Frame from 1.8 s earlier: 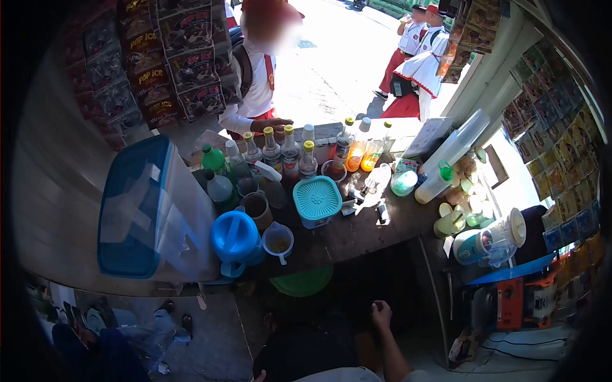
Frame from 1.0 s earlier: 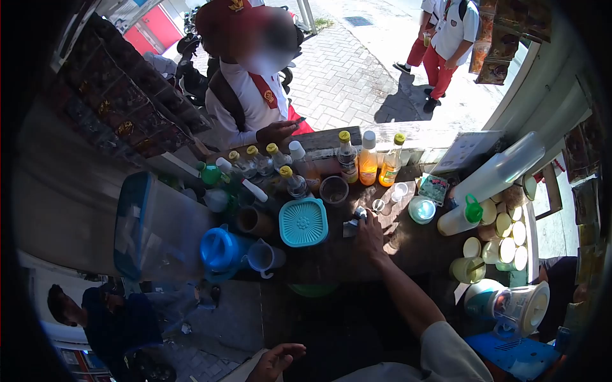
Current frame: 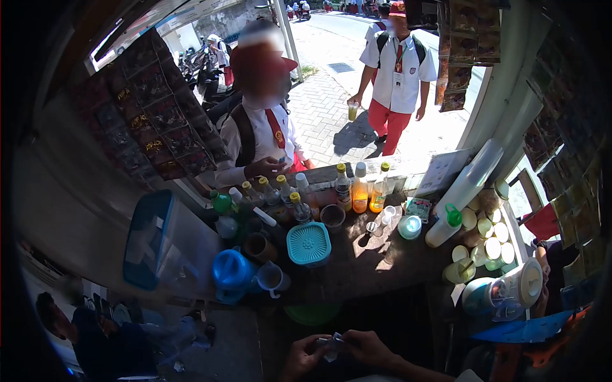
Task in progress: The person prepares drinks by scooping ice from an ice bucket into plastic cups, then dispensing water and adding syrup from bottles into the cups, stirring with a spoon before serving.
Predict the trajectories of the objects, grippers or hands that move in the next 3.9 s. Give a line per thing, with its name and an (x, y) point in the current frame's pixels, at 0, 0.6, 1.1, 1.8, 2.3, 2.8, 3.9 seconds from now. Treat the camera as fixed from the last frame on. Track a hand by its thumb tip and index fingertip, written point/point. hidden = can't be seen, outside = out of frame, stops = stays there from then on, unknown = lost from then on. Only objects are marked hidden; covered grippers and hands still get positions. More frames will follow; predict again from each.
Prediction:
bunch of folded banknotes: (333, 345) (315, 357) (342, 351) (368, 343) (362, 346) (346, 354) (431, 297)
left hand: (327, 345)/(325, 331) (304, 358)/(306, 349) (306, 358)/(308, 353) (311, 343)/(304, 343) unknown
right hand: (345, 344)/(342, 338) (321, 356)/(317, 348) (325, 368)/(325, 364) (371, 347)/(370, 347) unknown

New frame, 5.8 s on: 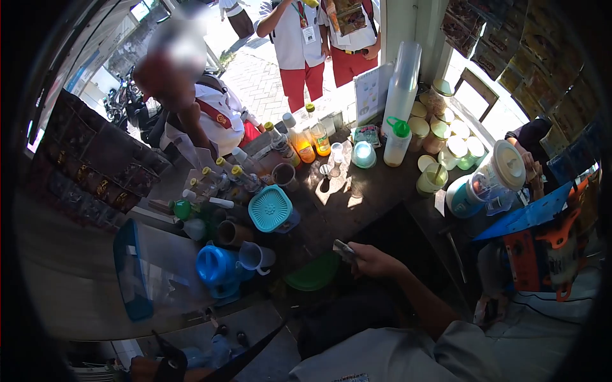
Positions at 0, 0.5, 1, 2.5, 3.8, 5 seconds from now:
bunch of folded banknotes: (343, 251) (328, 287) (334, 303) hidden hidden hidden
open jar of pale green powder: (432, 179) (432, 179) (432, 179) (432, 179) (434, 170) (459, 154)
left hand: (199, 348)/(194, 343) outside (311, 332)/(306, 315) (323, 308)/(323, 301) (348, 247)/(342, 244) (422, 50)/(405, 36)
right hand: (357, 252)/(349, 250) (333, 294)/(327, 295) (345, 304)/(337, 298) (353, 299)/(353, 288) (421, 175)/(445, 148) (414, 121)/(450, 104)

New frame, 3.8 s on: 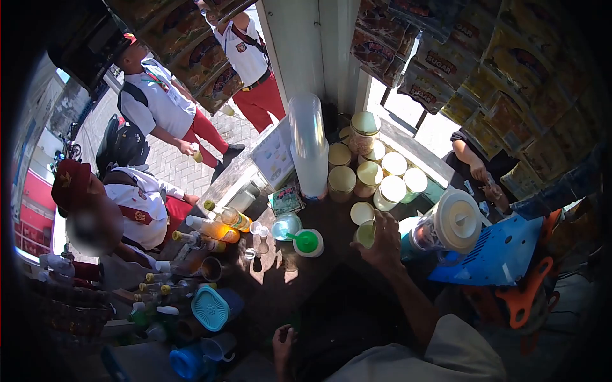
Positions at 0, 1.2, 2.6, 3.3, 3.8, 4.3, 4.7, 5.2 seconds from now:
folded bluish banknote: hidden hidden hidden (154, 314) (154, 314) (154, 314) (161, 316) (262, 378)
open jar of pale green powder: (367, 235) (390, 233) (371, 239) (280, 357) (238, 349) (238, 331) stops
left hand: (294, 328)/(288, 323) (322, 103)/(295, 88) (274, 309)/(255, 299) (235, 365)/(258, 340) (222, 357)/(224, 353) (236, 360)/(240, 355) outside/(274, 376) (268, 373)/(266, 366)
right hand: (351, 249)/(375, 211) (327, 205)/(372, 165) (359, 251)/(385, 219) (274, 379)/(272, 329) (240, 363)/(221, 337) (213, 342)/(207, 326) (183, 315)/(178, 307) (288, 371)/(279, 364)

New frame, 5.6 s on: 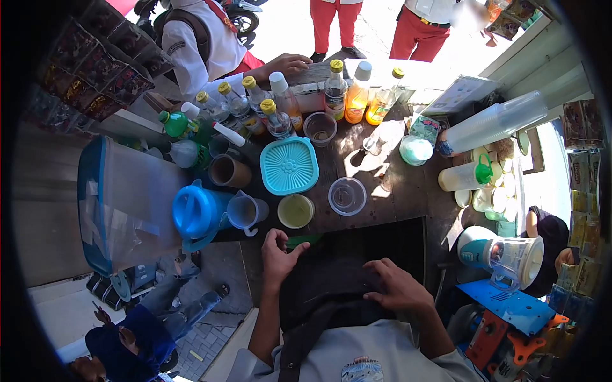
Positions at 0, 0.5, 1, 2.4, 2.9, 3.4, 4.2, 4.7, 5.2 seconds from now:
open jar of pale green powder: (295, 211) (299, 236) (326, 254) (335, 234) (326, 213) (318, 221) (328, 218) (314, 214) (329, 225)
small spoon: (476, 221) (476, 221) (335, 240) (341, 226) (350, 190) (355, 201) (337, 210) (350, 191) (340, 211)
left hand: (315, 253)/(299, 236) (314, 243)/(281, 222) (335, 263)/(308, 232) (348, 249)/(319, 218) (340, 231)/(308, 199) (330, 232)/(303, 204) (334, 230)/(311, 201) (325, 228)/(297, 199) (337, 234)/(313, 205)
right hand: (371, 293)/(372, 268) (325, 248)/(330, 230) (347, 263)/(349, 258) (360, 221)/(360, 221) (382, 181)/(380, 183) (383, 208)/(383, 205) (357, 202)/(355, 201) (374, 190)/(374, 186) (368, 217)/(368, 214)

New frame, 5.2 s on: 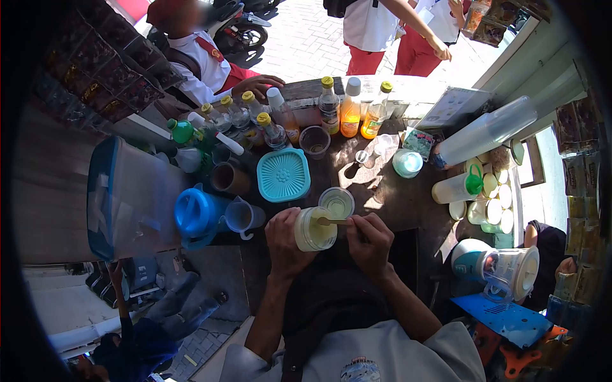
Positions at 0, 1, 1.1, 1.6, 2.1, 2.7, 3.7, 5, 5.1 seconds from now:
open jar of pale green powder: (315, 229) (301, 224) (300, 236) (298, 225) (321, 235) (318, 231) (316, 256) (457, 232) (457, 232)
small spoon: (334, 222) (347, 199) (346, 200) (355, 214) (333, 226) (331, 224) (360, 219) hidden hidden
left hand: (323, 238)/(299, 210) (313, 234)/(285, 209) (311, 237)/(282, 216) (307, 231)/(281, 205) (327, 243)/(306, 216) (325, 241)/(302, 213) (329, 271)/(310, 238) (246, 273)/(241, 269) (209, 267)/(196, 261)
right hand: (350, 222)/(351, 220) (364, 198)/(364, 195) (361, 204)/(361, 199) (378, 224)/(378, 222) (343, 224)/(343, 220) (339, 219)/(340, 220) (377, 223)/(377, 219) (320, 261)/(315, 253) (247, 272)/(240, 260)

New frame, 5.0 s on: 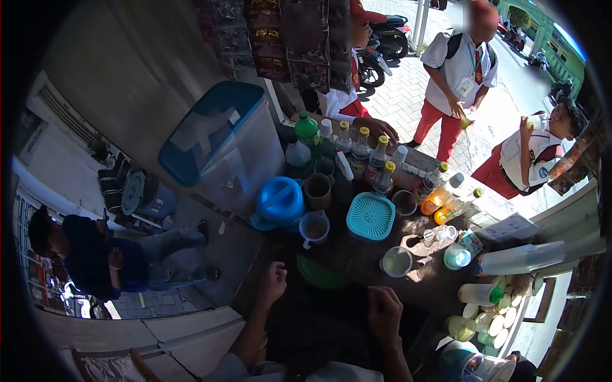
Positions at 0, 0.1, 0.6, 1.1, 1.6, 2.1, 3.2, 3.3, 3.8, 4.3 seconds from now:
blue lidded pitcher: (279, 202) (279, 202) (279, 208) (274, 264) (413, 314) (426, 289) (423, 291) (423, 291) (419, 292) (432, 295)
left hand: (290, 275)/(285, 268) (261, 251)/(252, 239) (244, 245)/(247, 236) (249, 256)/(258, 248) (375, 324)/(390, 298) (407, 293)/(409, 288) (400, 291)/(399, 302) (400, 291)/(399, 301) (400, 295)/(396, 299) (397, 301)/(398, 290)
right hand: (374, 296)/(374, 289) (310, 275)/(309, 263) (262, 228)/(266, 233) (293, 275)/(289, 294) (434, 329)/(434, 337) (443, 290)/(445, 305) (431, 291)/(442, 302) (433, 290)/(442, 302) (435, 295)/(437, 305) (446, 311)/(449, 314)

